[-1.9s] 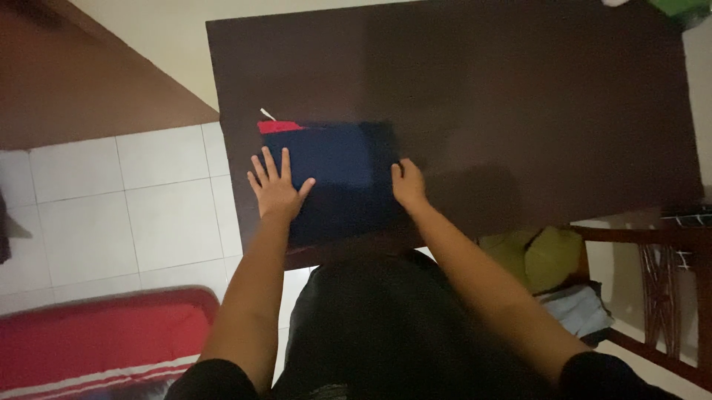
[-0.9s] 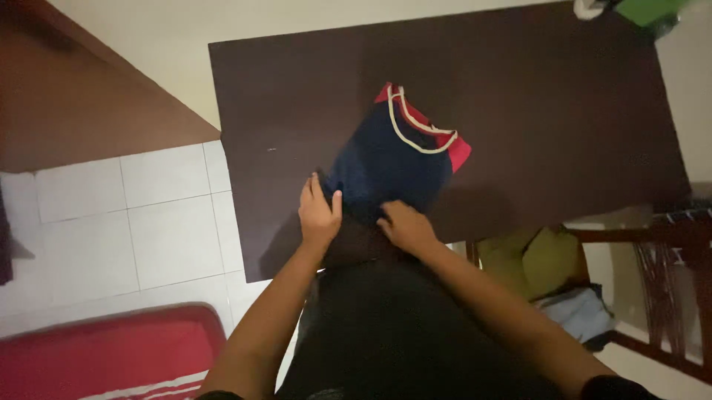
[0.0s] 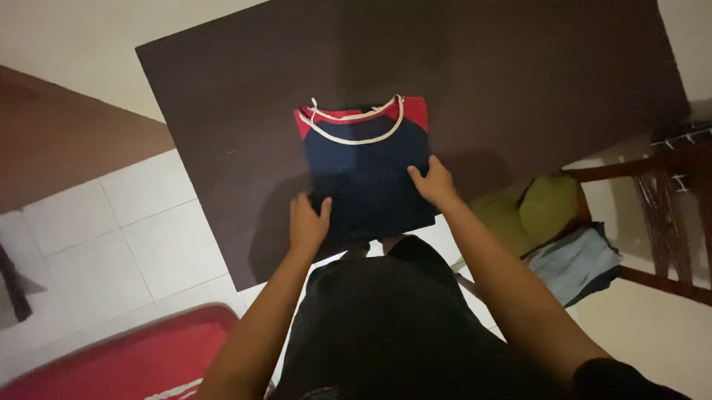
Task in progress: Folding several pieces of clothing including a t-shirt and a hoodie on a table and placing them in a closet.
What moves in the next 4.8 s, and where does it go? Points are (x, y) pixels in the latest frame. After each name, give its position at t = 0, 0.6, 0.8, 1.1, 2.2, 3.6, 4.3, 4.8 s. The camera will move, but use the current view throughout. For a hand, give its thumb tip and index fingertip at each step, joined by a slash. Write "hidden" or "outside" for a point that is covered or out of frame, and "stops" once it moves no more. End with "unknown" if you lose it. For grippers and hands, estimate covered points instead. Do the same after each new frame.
navy t-shirt with red sleeves: (365, 172) (369, 172) (369, 175) (314, 203) outside outside outside outside
left hand: (331, 202)/(312, 199) (335, 175)/(315, 173) (334, 178)/(318, 182) (284, 222)/(283, 231) outside outside outside outside
right hand: (411, 168)/(427, 160) (404, 158)/(415, 154) (397, 152)/(405, 152) (316, 178)/(328, 172) outside outside outside outside

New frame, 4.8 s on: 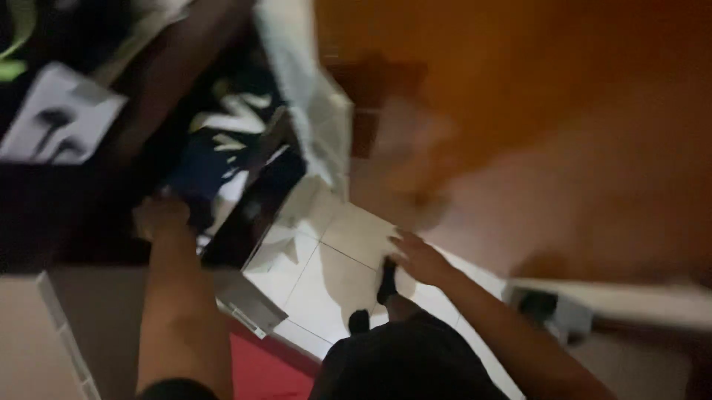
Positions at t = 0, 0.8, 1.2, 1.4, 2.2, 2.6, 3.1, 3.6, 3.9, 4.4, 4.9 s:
left hand: (168, 187)/(133, 188) outside outside outside outside outside outside outside outside outside outside
right hand: (392, 258)/(390, 236) outside outside outside outside outside outside unknown

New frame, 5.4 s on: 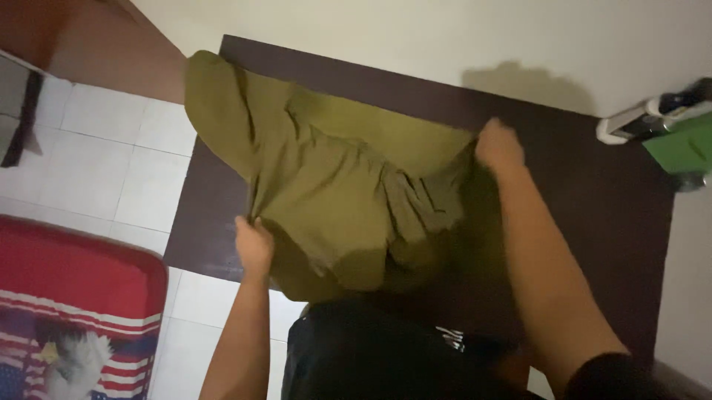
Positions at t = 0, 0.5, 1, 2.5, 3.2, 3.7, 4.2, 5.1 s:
olive green hoodie: (350, 189) (298, 197) (334, 170) (406, 135) (369, 191) (322, 219) (312, 280) (297, 252)
left hand: (260, 220)/(250, 222) (258, 253)/(241, 251) (312, 195)/(290, 170) (332, 111)/(316, 86) (310, 203)/(293, 170) (254, 259)/(228, 246) (217, 251)/(214, 254) (212, 178)/(191, 179)
right hand: (475, 151)/(490, 135) (318, 65)/(315, 35) (450, 185)/(474, 172) (424, 243)/(461, 223) (493, 254)/(516, 255) (460, 287)/(479, 286) (470, 284)/(483, 287) (431, 266)/(450, 252)

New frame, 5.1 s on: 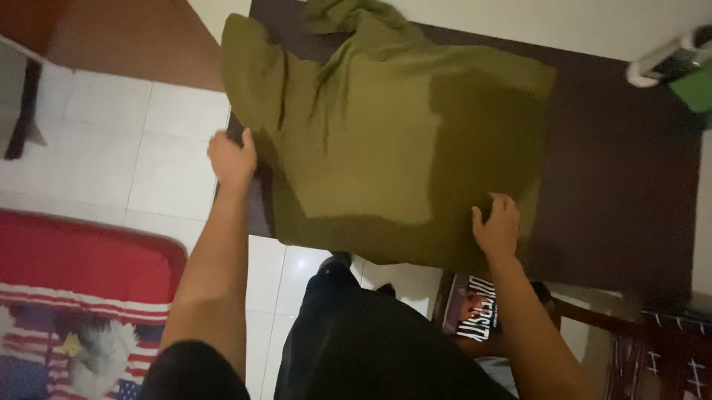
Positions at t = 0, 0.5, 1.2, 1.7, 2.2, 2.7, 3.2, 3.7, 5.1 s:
olive green hoodie: (395, 150) (381, 138) (345, 121) (344, 129) (343, 123) (371, 145) (404, 154) (378, 111) (387, 141)
left hand: (249, 132)/(228, 136) (207, 76)/(190, 72) (302, 22)/(287, 10) outside (436, 230)/(420, 227) (475, 240)/(472, 239) (509, 251)/(516, 244) (315, 100)/(285, 75) (355, 223)/(344, 192)
right hand: (475, 207)/(493, 192) (331, 131)/(336, 112) (419, 111)/(439, 92) (421, 110)/(438, 93) (460, 72)/(471, 45) (497, 54)/(509, 45) (524, 66)/(541, 54) (414, 110)/(436, 84) (448, 238)/(467, 217)

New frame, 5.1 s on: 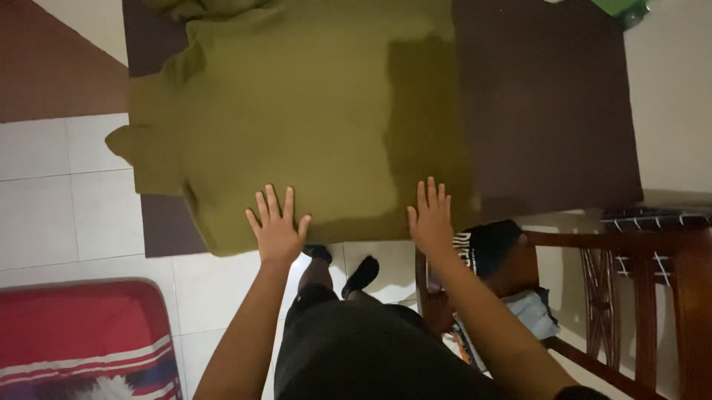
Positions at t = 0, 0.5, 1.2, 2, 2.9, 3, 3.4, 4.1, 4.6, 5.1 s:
olive green hoodie: (317, 122) (319, 131) (319, 142) (313, 108) (311, 102) (315, 106) (316, 104) (318, 104) (315, 100) (309, 103)
left hand: (307, 216)/(287, 188) (225, 247)/(209, 251) (232, 276)/(235, 273) (181, 147)/(171, 150) (202, 144)/(196, 155) (206, 148)/(196, 155) (200, 164)/(205, 167) (204, 160)/(209, 166) (202, 159)/(201, 160) (217, 134)/(199, 134)
right hand: (406, 206)/(419, 180) (457, 221)/(474, 220) (458, 240)/(454, 235) (452, 124)/(453, 121) (424, 106)/(440, 97) (380, 125)/(385, 122) (270, 203)/(276, 203) (273, 192)/(277, 198) (281, 203)/(279, 195) (275, 235)/(267, 219)

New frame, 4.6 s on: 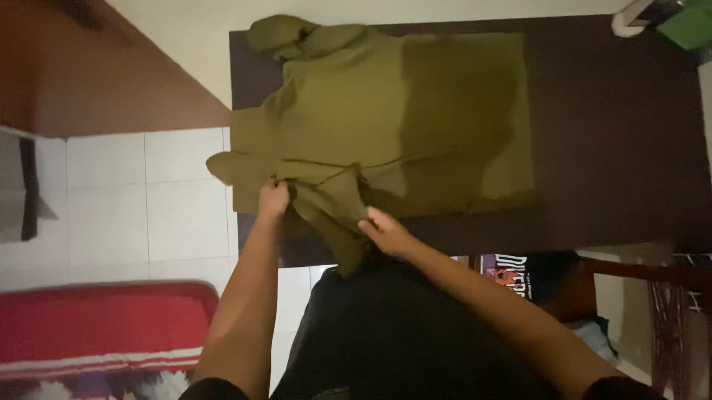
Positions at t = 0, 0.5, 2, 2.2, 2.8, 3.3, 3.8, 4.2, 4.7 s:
olive green hoodie: (389, 128) (388, 132) (378, 138) (377, 133) (384, 131) (385, 124) (392, 121) stops
left hand: (284, 179)/(280, 179) (307, 159)/(290, 158) (341, 154)/(340, 147) (346, 147)/(343, 140) (332, 177)/(314, 180) (308, 196)/(296, 193) (324, 189)/(305, 176) (370, 188)/(338, 162) (333, 68)/(324, 50)
right hand: (359, 223)/(355, 215) (355, 254)/(347, 237) (481, 250)/(489, 231) (515, 197)/(518, 190) (522, 157)/(529, 153) (378, 150)/(369, 138) (368, 154)/(361, 130) (451, 126)/(452, 97) (509, 49)/(514, 24)

